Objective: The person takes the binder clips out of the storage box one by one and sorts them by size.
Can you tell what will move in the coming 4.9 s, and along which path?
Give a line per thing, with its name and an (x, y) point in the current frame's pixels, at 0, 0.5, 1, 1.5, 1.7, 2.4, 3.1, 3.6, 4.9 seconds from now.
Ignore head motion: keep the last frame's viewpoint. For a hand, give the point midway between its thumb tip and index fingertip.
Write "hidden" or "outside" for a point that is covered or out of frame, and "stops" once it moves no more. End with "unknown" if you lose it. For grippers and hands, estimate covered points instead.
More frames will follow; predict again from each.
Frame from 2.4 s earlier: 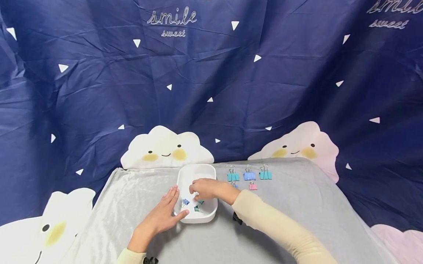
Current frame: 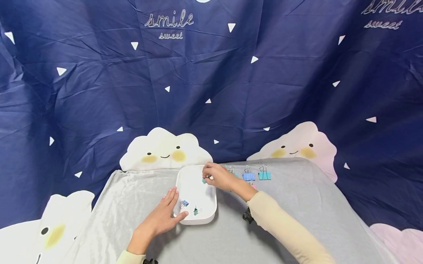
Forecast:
medium teal binder clip: (204, 180) (220, 174) (240, 172) (256, 177) (262, 180) (266, 186) stops
right hand: (210, 179) (225, 173) (246, 171) (263, 175) (267, 177) (272, 182) (274, 182) (275, 180) (198, 194)

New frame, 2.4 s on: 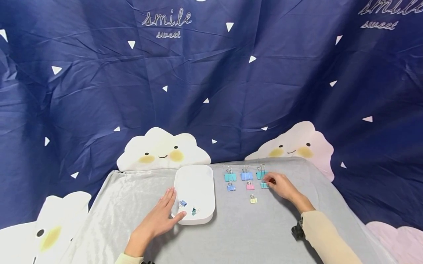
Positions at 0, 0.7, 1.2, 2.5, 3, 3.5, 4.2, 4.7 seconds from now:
small blue binder clip: (183, 203) (183, 203) (183, 203) (183, 203) (184, 205) (187, 201) (191, 195) (191, 198)
small teal binder clip: (194, 212) (194, 212) (194, 212) (194, 212) (190, 212) (189, 210) (185, 210) (185, 210)
right hand: (270, 182) (272, 181) (272, 179) (196, 194) (189, 206) (195, 207) (193, 197) (195, 196)

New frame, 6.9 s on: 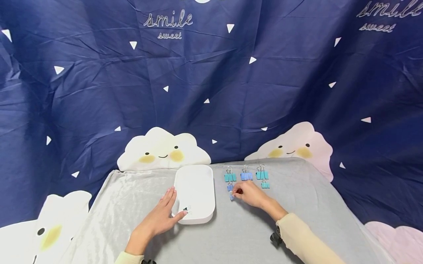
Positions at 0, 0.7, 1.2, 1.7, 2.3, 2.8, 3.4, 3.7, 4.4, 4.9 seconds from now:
small teal binder clip: (185, 210) (185, 210) (185, 210) (185, 210) (185, 210) (185, 210) (184, 210) (186, 208) (187, 201) (187, 200)
right hand: (238, 195) (239, 197) (238, 197) (231, 186) (201, 189) (188, 206) (189, 213) (191, 210) (191, 201) (191, 199)

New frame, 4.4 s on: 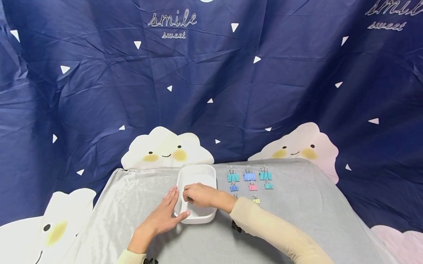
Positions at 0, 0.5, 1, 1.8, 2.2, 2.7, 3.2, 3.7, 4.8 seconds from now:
small teal binder clip: (190, 201) (190, 200) (192, 194) (204, 180) (214, 176) (227, 173) (238, 173) (249, 176) (270, 192)
right hand: (194, 201) (194, 198) (196, 192) (208, 178) (218, 174) (232, 171) (245, 172) (256, 174) (277, 190)

